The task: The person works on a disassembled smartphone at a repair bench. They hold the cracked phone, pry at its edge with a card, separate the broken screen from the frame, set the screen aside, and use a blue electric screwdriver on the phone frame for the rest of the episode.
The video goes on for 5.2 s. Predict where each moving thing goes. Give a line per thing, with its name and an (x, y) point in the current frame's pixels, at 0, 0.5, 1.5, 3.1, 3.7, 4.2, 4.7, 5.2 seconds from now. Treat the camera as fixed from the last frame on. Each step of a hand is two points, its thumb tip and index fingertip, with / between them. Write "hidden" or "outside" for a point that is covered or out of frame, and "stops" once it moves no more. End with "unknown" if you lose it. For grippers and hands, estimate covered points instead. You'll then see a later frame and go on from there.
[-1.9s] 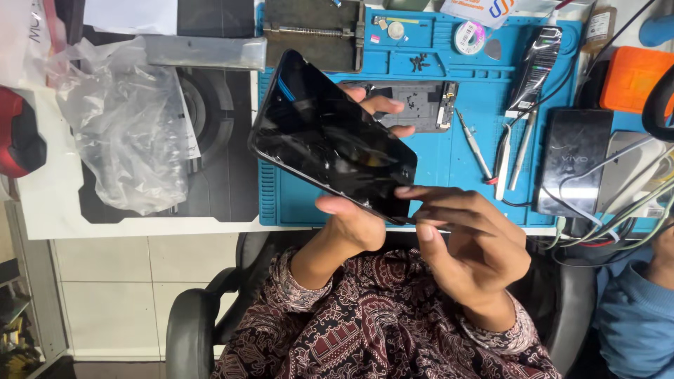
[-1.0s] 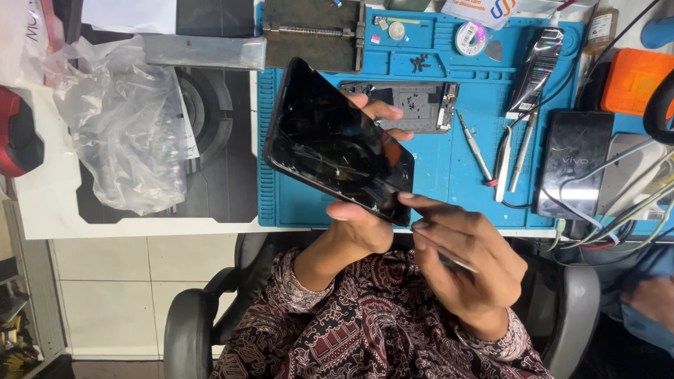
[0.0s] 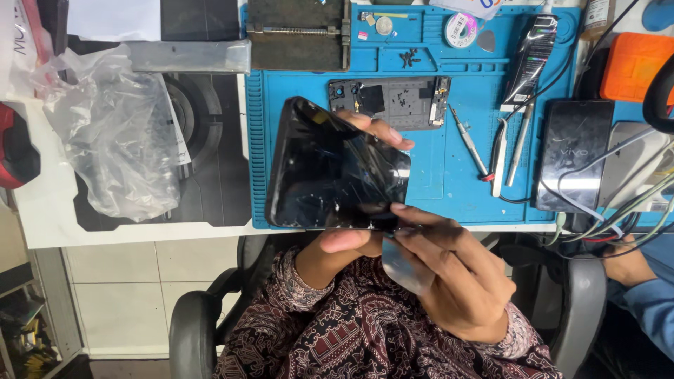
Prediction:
black smartphone with cracked screen: (337, 168) (357, 194) (391, 186) (389, 253) (337, 220) (396, 240) (412, 231) (389, 231)
thin shiny metal pry blade: (406, 264) (423, 267) (422, 249) (401, 298) (372, 298) (425, 304) (446, 299) (436, 303)
white plastic card with orange and blue print: (468, 4) (468, 4) hidden hidden (439, 237) (460, 268) (476, 271) (462, 303)
left hand: (354, 233)/(365, 115) (360, 251)/(369, 146) (400, 223)/(388, 153) (376, 277)/(381, 221) (326, 266)/(333, 182) (393, 280)/(387, 202) (414, 275)/(404, 193) (393, 285)/(389, 196)
right hand: (396, 251)/(410, 233) (401, 255)/(413, 240) (420, 234)/(425, 224) unknown

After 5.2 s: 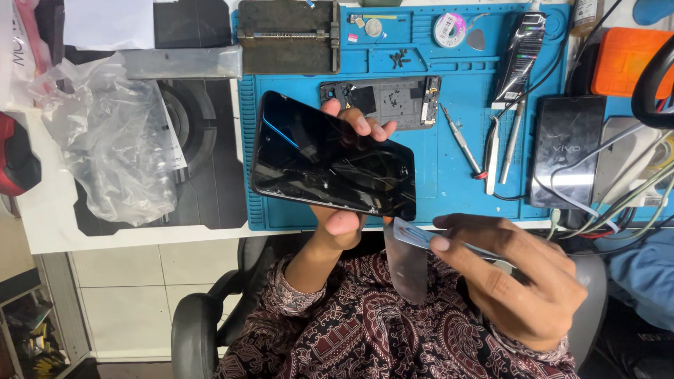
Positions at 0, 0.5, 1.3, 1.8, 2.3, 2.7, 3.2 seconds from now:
black smartphone with cracked screen: (333, 156) (315, 156) (305, 150) (277, 169) (264, 171) (265, 177) (268, 172)
thin shiny metal pry blade: (406, 263) (389, 261) (399, 211) (391, 229) (376, 245) (368, 244) (344, 242)
white plastic card with orange and blue print: (427, 238) (425, 233) (483, 232) (407, 252) (389, 266) (367, 261) (371, 252)
left hand: (337, 235)/(338, 108) (320, 227)/(324, 108) (317, 193)/(294, 113) (294, 226)/(264, 124) (282, 240)/(255, 125) (291, 250)/(260, 134) (284, 232)/(257, 131)
right hand: (449, 247)/(443, 231) (423, 228)/(443, 209) (451, 219)/(473, 201) (404, 241)/(429, 241) (394, 250)/(405, 246) (378, 251)/(381, 245) (352, 268)/(380, 249)

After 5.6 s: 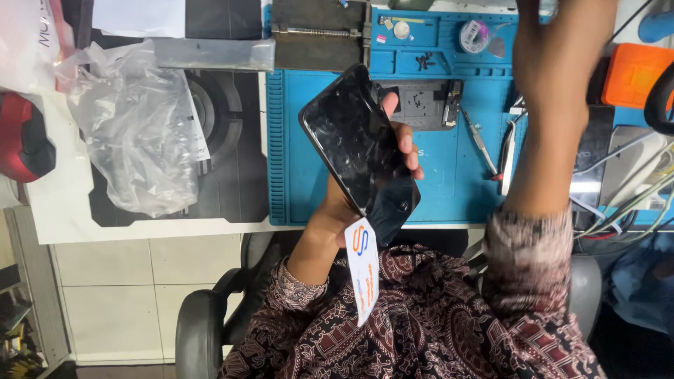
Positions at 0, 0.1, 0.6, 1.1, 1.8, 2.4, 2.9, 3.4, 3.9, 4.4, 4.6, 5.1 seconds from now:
black smartphone with cracked screen: (360, 153) (350, 140) (360, 138) (375, 143) (365, 138) (363, 135) (375, 132) (373, 138) (370, 138) stops
white plastic card with orange and blue print: (362, 268) (368, 261) (426, 235) (432, 228) (416, 217) (407, 211) (421, 213) (417, 217) (414, 214) (407, 209) (406, 209) (391, 206)
left hand: (376, 195)/(390, 94) (368, 208)/(374, 81) (415, 221)/(307, 68) (432, 208)/(328, 93) (418, 197)/(314, 89) (400, 186)/(373, 109) (410, 192)/(314, 88) (406, 194)/(310, 95) (401, 194)/(307, 96) (396, 196)/(309, 95) (396, 196)/(313, 100) (388, 199)/(322, 106)
right hand: (538, 10)/(541, 3) (510, 74)/(526, 50) (440, 226)/(431, 206) (435, 221)/(436, 204) (415, 217)/(418, 195) (409, 206)/(414, 185) (420, 210)/(423, 189) (421, 215)/(422, 192) (418, 219)/(419, 190) (403, 215)/(407, 184) (399, 212)/(404, 183) (386, 211)/(389, 182)

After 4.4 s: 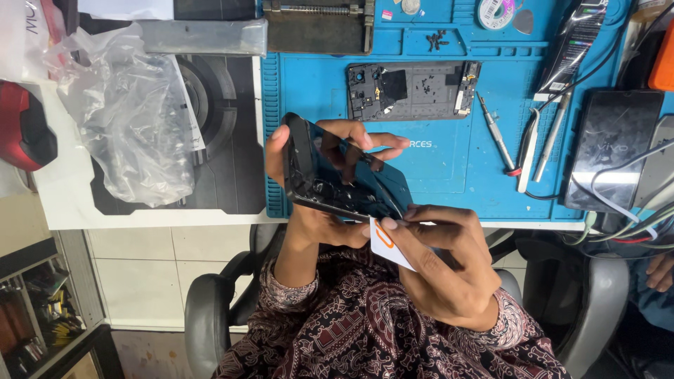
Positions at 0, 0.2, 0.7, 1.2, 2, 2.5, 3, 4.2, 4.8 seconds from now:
black smartphone with cracked screen: (345, 172) (345, 175) (344, 176) (350, 183) (364, 180) (350, 173) (357, 199) (500, 217) (439, 202)
white plastic card with orange and blue print: (390, 244) (387, 246) (372, 242) (359, 237) (353, 226) (372, 243) (507, 253) (642, 221) (565, 194)
left hand: (379, 230)/(283, 132) (378, 231)/(285, 140) (369, 235)/(295, 146) (393, 229)/(303, 153) (373, 215)/(335, 155) (391, 233)/(292, 124) (357, 261)/(359, 137) (488, 270)/(489, 130) (460, 212)/(416, 171)
right hand: (389, 246)/(388, 223) (383, 244)/(384, 223) (370, 242)/(367, 221) (359, 224)/(353, 218) (356, 239)/(352, 230) (362, 251)/(374, 245) (481, 246)/(489, 224) (509, 227)/outside (453, 202)/(579, 141)

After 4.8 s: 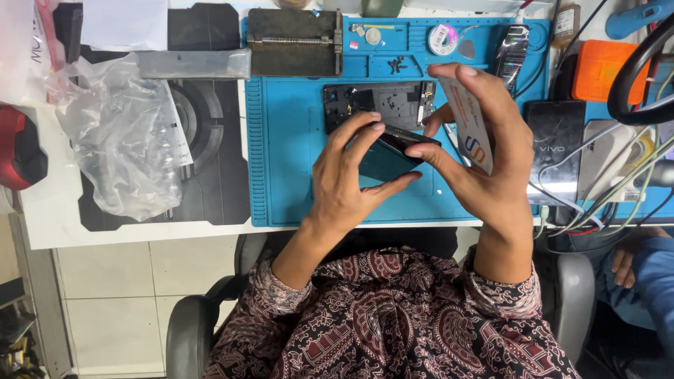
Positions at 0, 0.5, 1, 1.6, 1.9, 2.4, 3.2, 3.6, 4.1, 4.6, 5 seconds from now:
black smartphone with cracked screen: (394, 149) (403, 150) (406, 170) (396, 177) (401, 175) (419, 161) (438, 126) (434, 128) (412, 175) (398, 182) (396, 176)
white plastic card with orange and blue print: (467, 124) (480, 124) (479, 166) (439, 182) (458, 189) (459, 173) (456, 153) (442, 157) (452, 173) hidden hidden
left hand: (416, 170)/(376, 127) (426, 163)/(381, 132) (433, 177)/(382, 162) (420, 185)/(369, 171) (424, 183)/(373, 169) (442, 179)/(390, 157) (450, 129)/(415, 124) (443, 134)/(420, 125) (429, 198)/(412, 164) (414, 227)/(398, 181) (415, 227)/(398, 158)
right hand: (404, 149)/(460, 80) (430, 144)/(477, 83) (466, 167)/(472, 151) (431, 186)/(440, 171) (448, 180)/(463, 174) (443, 168)/(455, 163) (444, 157)/(454, 150) (434, 165)/(439, 157) (438, 170)/(444, 163) (424, 174)/(427, 164) (422, 176)/(425, 161)

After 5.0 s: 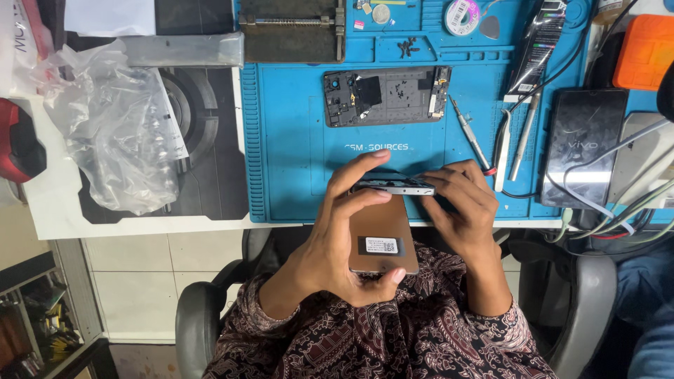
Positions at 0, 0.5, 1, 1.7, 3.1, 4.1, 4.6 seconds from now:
black smartphone with cracked screen: (388, 200) (388, 191) (386, 184) (392, 187) (384, 188) (377, 212) (383, 191)
white plastic card with orange and blue print: hidden hidden hidden (454, 173) (433, 181) (417, 204) (432, 183)
left hand: (403, 267)/(382, 193) (399, 266)/(378, 183) (398, 250)/(378, 164) (410, 259)/(383, 180) (341, 181)/(352, 160) (339, 185)/(342, 167) (337, 186)/(352, 164)
right hand: (421, 193)/(425, 178) (414, 193)/(419, 175) (413, 183)/(420, 174) (420, 213)/(423, 189) (399, 193)/(410, 185) (394, 203)/(406, 193) (396, 193)/(404, 178)

